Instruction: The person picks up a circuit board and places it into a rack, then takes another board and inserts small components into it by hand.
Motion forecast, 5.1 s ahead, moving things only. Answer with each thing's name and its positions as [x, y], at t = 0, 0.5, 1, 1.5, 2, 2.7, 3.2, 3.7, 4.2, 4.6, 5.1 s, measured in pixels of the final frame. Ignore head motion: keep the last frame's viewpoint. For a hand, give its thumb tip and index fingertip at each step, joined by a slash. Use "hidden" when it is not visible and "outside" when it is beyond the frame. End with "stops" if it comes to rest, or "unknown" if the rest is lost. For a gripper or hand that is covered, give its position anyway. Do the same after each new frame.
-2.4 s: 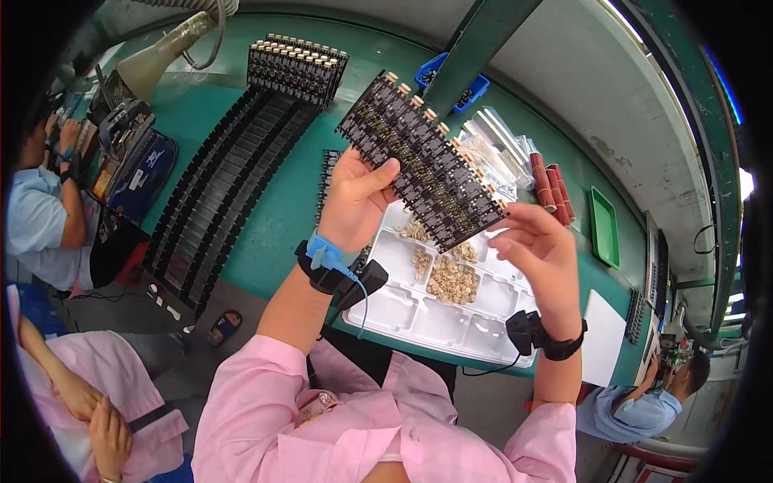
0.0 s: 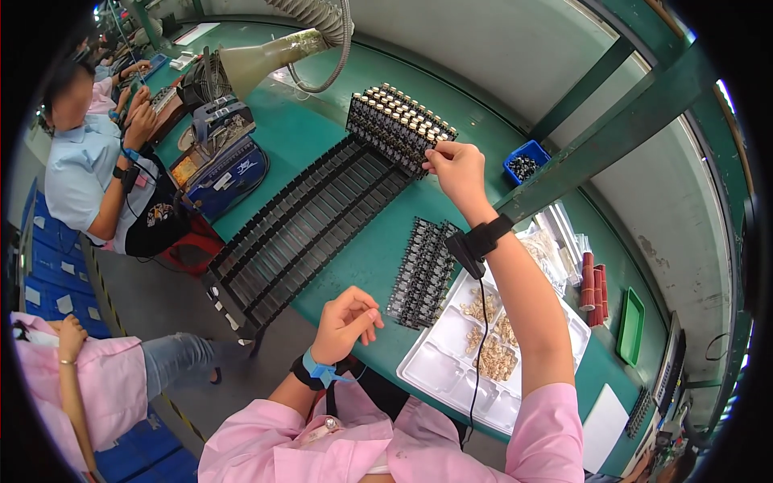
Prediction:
narrow black circuit board: [431, 275] [431, 275] [431, 275] [431, 275] [431, 275] [435, 267] [438, 272] [467, 275] [490, 283] [531, 286] [515, 281]
right hand: [432, 151]/[432, 160] [432, 155]/[434, 163] [430, 160]/[431, 168] [461, 227]/[463, 219] [445, 283]/[449, 257] [430, 295]/[435, 273] [440, 301]/[441, 282] [444, 320]/[456, 313] [512, 358]/[514, 346] [507, 357]/[504, 344] [504, 355]/[503, 347]

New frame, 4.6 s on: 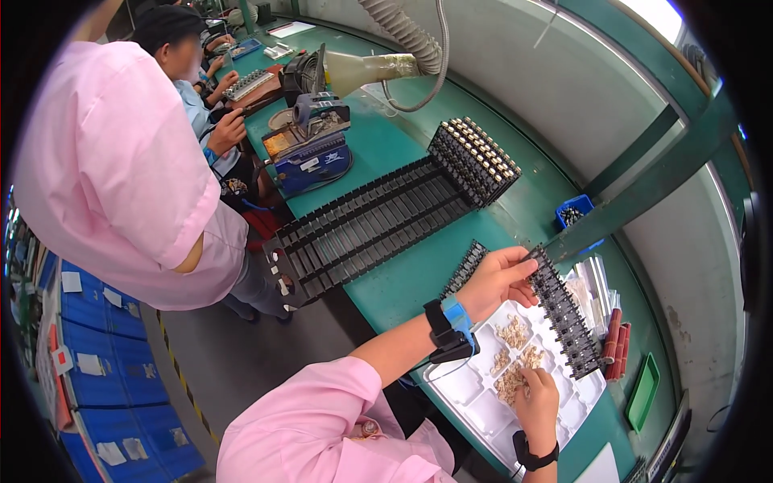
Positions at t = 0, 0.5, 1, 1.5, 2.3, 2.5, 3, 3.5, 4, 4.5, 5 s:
narrow black circuit board: [563, 313] [549, 308] [548, 310] [549, 315] [549, 329] [540, 332] [538, 337] [529, 348] stops
small cream and metal component: hidden hidden hidden hidden hidden [563, 361] [566, 318] [558, 312] [550, 305] stops
left hand: [532, 262]/[537, 271] [523, 259]/[527, 268] [523, 262]/[528, 269] [524, 266]/[529, 271] [532, 275]/[535, 281] [528, 283]/[529, 287] [528, 294]/[526, 295] [530, 305]/[527, 307] stops
right hand: [525, 388]/[526, 374] [523, 386]/[524, 377] [519, 385]/[523, 378] [521, 383]/[521, 378] [547, 391]/[549, 384] [570, 366]/[572, 356] [575, 326]/[573, 313] [566, 317]/[564, 305] [557, 310]/[558, 301] [558, 307]/[563, 295] [556, 309]/[564, 291]

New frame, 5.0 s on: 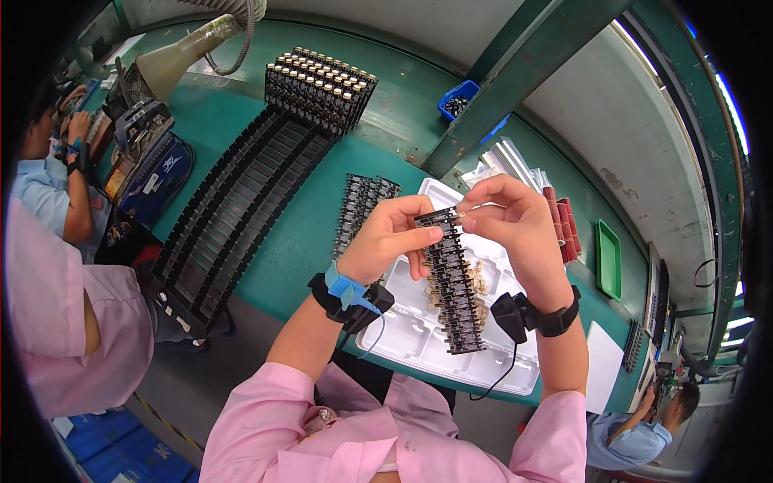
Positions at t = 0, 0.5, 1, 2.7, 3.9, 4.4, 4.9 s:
narrow black circuit board: [453, 281] [453, 275] [453, 268] stops
small cream and metal component: [460, 217] [460, 221] [445, 198] [447, 200] [450, 203] [451, 203] [438, 190]
small cream and metal component: hidden hidden hidden [487, 261] [458, 217] [456, 217] [447, 206]
right hand: [471, 223]/[474, 198] [469, 225]/[471, 195] [481, 250]/[477, 236] [494, 263]/[494, 252] [471, 221]/[468, 210] [466, 221]/[462, 208] [483, 250]/[480, 239]

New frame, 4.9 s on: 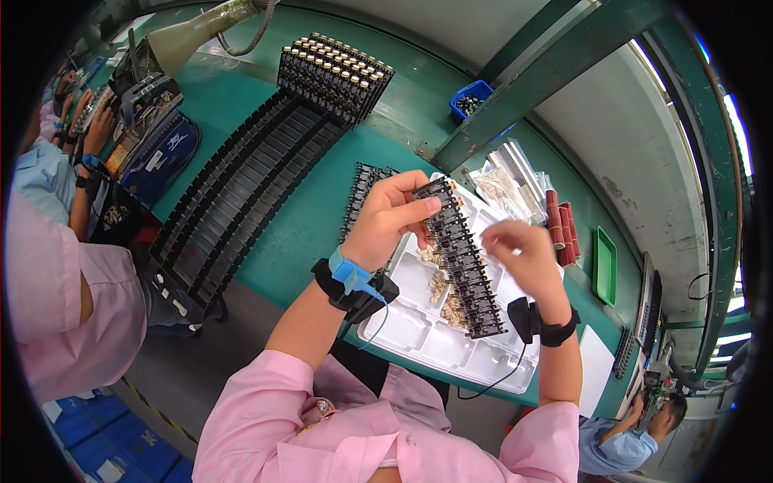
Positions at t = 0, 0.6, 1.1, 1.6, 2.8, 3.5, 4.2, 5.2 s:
narrow black circuit board: [463, 257] [442, 264] [435, 264] [425, 270] [450, 255] [453, 252] stops
small cream and metal component: [452, 185] [430, 177] [426, 178] [415, 179] [441, 182] [445, 181] stops
small cream and metal component: [459, 200] [436, 195] [431, 195] [420, 198] [448, 198] [453, 196] stops
left hand: [438, 201]/[436, 207] [411, 193]/[427, 182] [406, 192]/[420, 177] [393, 193]/[414, 169] [425, 196]/[431, 194] [430, 196]/[435, 196] stops
right hand: [489, 247]/[486, 236] [469, 300]/[466, 292] [472, 301]/[467, 295] [475, 299]/[470, 291] [485, 217]/[484, 205] [483, 214]/[472, 201] [476, 205]/[460, 206] [471, 206]/[464, 211]

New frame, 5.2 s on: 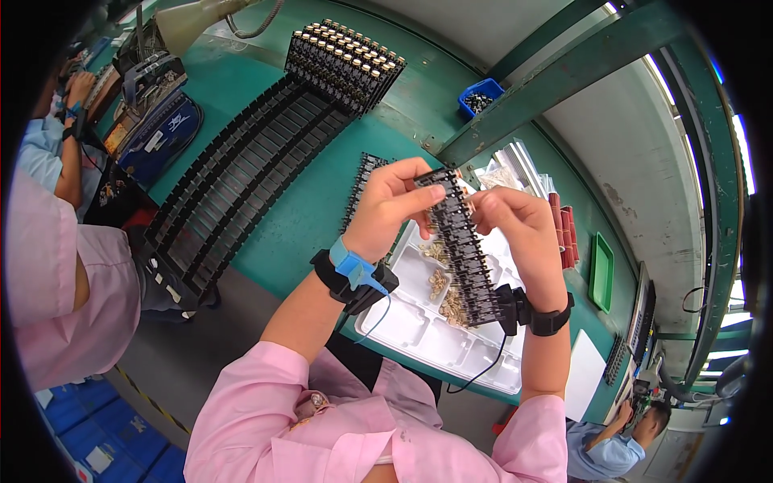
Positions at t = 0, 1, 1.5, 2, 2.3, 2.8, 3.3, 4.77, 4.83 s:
small cream and metal component: [458, 174] [439, 154] [456, 176] [459, 179] [460, 181] [462, 180] [464, 180] hidden hidden
small cream and metal component: [464, 190] [447, 168] [463, 193] [465, 196] [467, 198] [468, 196] [469, 196] hidden hidden
small cream and metal component: [470, 205] [455, 184] [468, 210] [471, 213] [473, 215] [472, 214] [473, 214] hidden hidden
small cream and metal component: hidden hidden [504, 222] [503, 224] [500, 226] [489, 225] [478, 232] hidden hidden
left hand: [440, 190]/[447, 190] [422, 169]/[429, 172] [440, 188]/[443, 192] unknown
right hand: [478, 203]/[471, 208] [467, 240]/[469, 235] [510, 227]/[509, 216] [505, 235]/[509, 220] [504, 238]/[504, 223] [503, 228]/[498, 213] [490, 227]/[491, 216] [450, 253]/[456, 244] [447, 252]/[454, 244]

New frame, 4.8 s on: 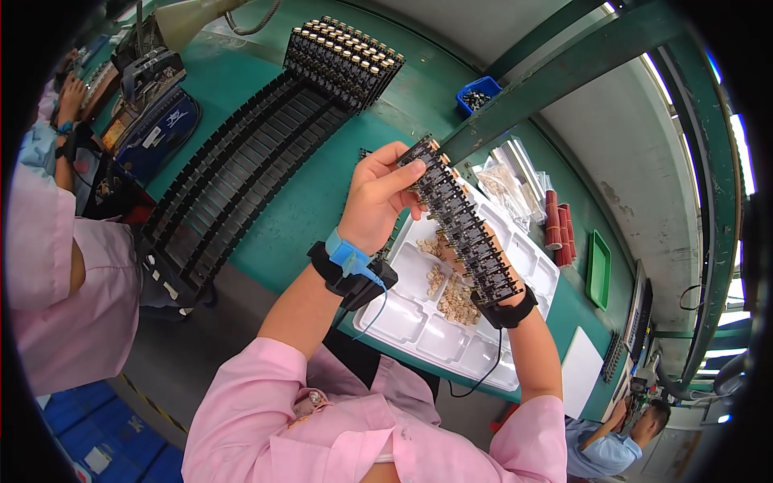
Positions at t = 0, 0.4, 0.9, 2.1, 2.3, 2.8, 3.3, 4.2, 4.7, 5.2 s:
small cream and metal component: hidden [437, 145] [437, 147] [433, 146] [434, 146] [432, 145] [432, 144] [416, 134] stops
small cream and metal component: hidden [447, 160] [447, 161] [443, 159] [444, 160] [441, 158] [442, 158] [426, 147] stops
small cream and metal component: hidden [456, 174] [457, 175] [453, 174] [453, 175] [451, 173] [451, 173] [437, 160] [440, 163] [442, 164]
small cream and metal component: hidden [465, 190] [465, 192] [462, 190] [463, 191] [461, 189] [461, 189] [447, 175] stops
right hand: [446, 249]/[453, 241] [443, 249]/[447, 242] [442, 248]/[442, 238] [439, 257]/[439, 242] [444, 262]/[440, 249] [453, 316]/[453, 303] [465, 308]/[463, 294] [432, 289]/[438, 286] [452, 294]/[450, 287] [436, 288]/[439, 283]

